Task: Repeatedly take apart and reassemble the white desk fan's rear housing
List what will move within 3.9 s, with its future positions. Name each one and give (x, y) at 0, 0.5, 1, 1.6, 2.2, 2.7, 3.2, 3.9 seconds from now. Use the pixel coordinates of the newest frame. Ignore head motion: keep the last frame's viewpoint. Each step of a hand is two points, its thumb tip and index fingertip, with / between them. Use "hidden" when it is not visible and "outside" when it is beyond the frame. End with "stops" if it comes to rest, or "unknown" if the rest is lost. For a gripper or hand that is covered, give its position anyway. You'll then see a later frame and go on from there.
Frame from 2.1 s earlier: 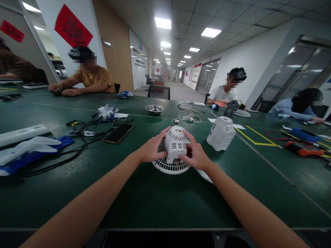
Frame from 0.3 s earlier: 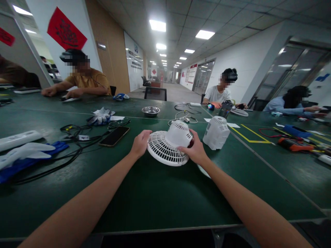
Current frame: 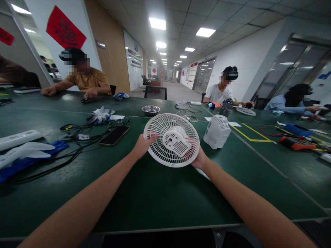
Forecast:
white fan grille with motor: (171, 141) (173, 146) (163, 140) stops
white vented motor cover: (178, 136) (200, 136) (200, 136) (200, 136) (200, 136) (213, 139) (213, 139) (217, 140)
white vented motor cover: (219, 127) (219, 127) (219, 128) (219, 126) (205, 120) (223, 122) (225, 121) (191, 132)
white vented motor cover: (214, 141) (214, 141) (213, 140) (211, 138) (200, 131) (217, 132) (217, 131) (221, 128)
left hand: (158, 135)/(158, 136) (159, 138)/(158, 140) (151, 135)/(150, 137) stops
right hand: (187, 137)/(179, 139) (195, 136)/(202, 132) (212, 131)/(217, 126) (210, 136)/(224, 132) (199, 133)/(210, 128) (215, 132)/(229, 128) (219, 128)/(234, 123) (190, 139)/(199, 131)

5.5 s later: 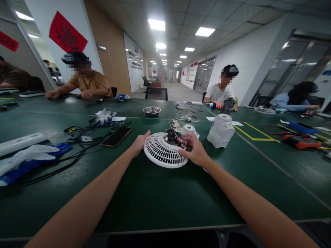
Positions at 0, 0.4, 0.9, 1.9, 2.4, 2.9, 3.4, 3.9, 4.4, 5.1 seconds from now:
black smartphone: (117, 136) (117, 136) (122, 134) (124, 126) (127, 126) (128, 127) (127, 127) (123, 131) (121, 137) (121, 137)
left hand: (151, 130)/(154, 141) (156, 136)/(154, 145) (130, 137)/(117, 133) (134, 129)/(121, 125) (136, 129)/(124, 126) (137, 129)/(124, 126) (136, 129)/(122, 125) (136, 134)/(127, 126) (156, 137)/(155, 136) (156, 137)/(155, 136)
right hand: (180, 150)/(185, 137) (179, 154)/(182, 136) (179, 153)/(181, 137) (179, 153)/(181, 137) (178, 153)/(181, 137) (179, 153)/(181, 137) (179, 153)/(181, 136) (179, 153)/(181, 137) (188, 141)/(192, 129) (203, 130)/(196, 131)

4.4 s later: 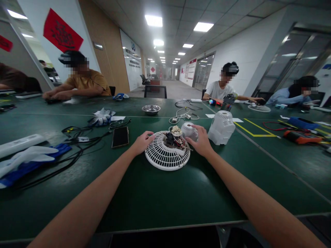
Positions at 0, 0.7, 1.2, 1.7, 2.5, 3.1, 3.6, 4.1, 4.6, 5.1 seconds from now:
white fan grille with motor: (168, 150) (168, 151) (169, 155) (166, 161) (166, 162) (169, 157) (170, 158) (171, 158) (169, 149) (171, 143)
white vented motor cover: (189, 132) (195, 127) (174, 135) (174, 139) (174, 140) (173, 140) (172, 140) (173, 141) (176, 136) (185, 130)
left hand: (155, 135)/(154, 134) (155, 136)/(154, 134) (165, 145)/(166, 130) (168, 150)/(167, 141) (167, 149)/(168, 141) (166, 147)/(167, 126) (170, 156)/(170, 128) (169, 156)/(170, 128) (156, 134)/(152, 127) (149, 130)/(152, 127)
right hand: (188, 138)/(191, 126) (203, 127)/(195, 128) (179, 145)/(183, 126) (180, 149)/(180, 128) (178, 150)/(177, 132) (177, 153)/(180, 127) (180, 155)/(178, 129) (179, 156)/(177, 130) (187, 147)/(186, 125) (186, 141)/(195, 122)

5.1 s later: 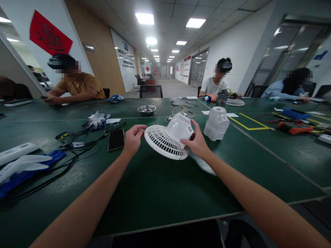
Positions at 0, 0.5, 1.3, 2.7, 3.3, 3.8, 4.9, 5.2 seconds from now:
white vented motor cover: (215, 132) (215, 132) (213, 134) (215, 113) stops
white vented motor cover: (180, 129) (182, 132) (197, 130) (205, 132) (202, 132) stops
white vented motor cover: (218, 119) (218, 119) (218, 120) (209, 124) (206, 122) stops
black smartphone: (116, 139) (116, 139) (116, 139) (114, 136) (130, 131) (130, 126) stops
left hand: (144, 131)/(147, 127) (157, 136)/(156, 137) (150, 135)/(149, 136) (131, 129)/(124, 133) (130, 132)/(127, 135) (135, 133)/(132, 123) (123, 123)/(134, 122) (124, 123)/(135, 122)
right hand: (181, 139)/(189, 120) (182, 136)/(181, 132) (214, 124)/(226, 115) (210, 123)/(229, 115) (206, 124)/(217, 114) (205, 125)/(215, 115) stops

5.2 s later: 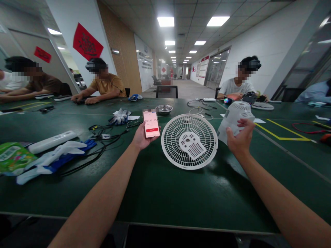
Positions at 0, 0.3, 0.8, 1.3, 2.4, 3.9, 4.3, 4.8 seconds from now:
white fan grille with motor: (189, 141) (189, 141) (189, 141) (189, 141) (189, 141) (184, 133) (192, 129) (179, 146)
white vented motor cover: (222, 136) (222, 136) (222, 135) (223, 136) (228, 137) (234, 136) stops
white vented motor cover: (229, 125) (229, 126) (229, 125) (229, 125) (232, 129) (237, 128) stops
black smartphone: (151, 124) (151, 125) (151, 126) (147, 128) (140, 133) stops
left hand: (146, 121)/(155, 121) (146, 121)/(154, 121) (145, 121)/(155, 121) (139, 122)/(151, 121) unknown
right hand: (228, 129)/(240, 119) (228, 129)/(240, 119) (227, 129)/(240, 119) (228, 129)/(241, 119) (238, 127)/(255, 118) (202, 141)/(200, 136) (212, 136)/(210, 131) (193, 162)/(189, 151)

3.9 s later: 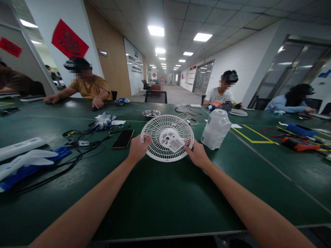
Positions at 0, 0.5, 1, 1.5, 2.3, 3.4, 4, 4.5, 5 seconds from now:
white fan grille with motor: (167, 138) (175, 134) (162, 151) (163, 154) (163, 154) (163, 153) (162, 160) (162, 165) (161, 169)
white vented motor cover: (219, 123) (219, 123) (219, 123) (220, 122) (221, 123) (214, 117) (171, 141) (170, 146) (170, 148)
left hand: (152, 136)/(151, 138) (142, 127)/(154, 138) (150, 137)/(153, 139) (151, 139)/(147, 149) (151, 138)/(147, 150) (150, 139)/(148, 146) (159, 149)/(162, 137) (164, 155)/(162, 145) (164, 159)/(163, 147)
right hand: (185, 146)/(184, 141) (194, 141)/(192, 136) (176, 166)/(172, 155) (217, 128)/(235, 122) (217, 130)/(231, 122) (209, 130)/(222, 122) (175, 153)/(180, 139) (175, 156)/(178, 141) (176, 157)/(175, 140)

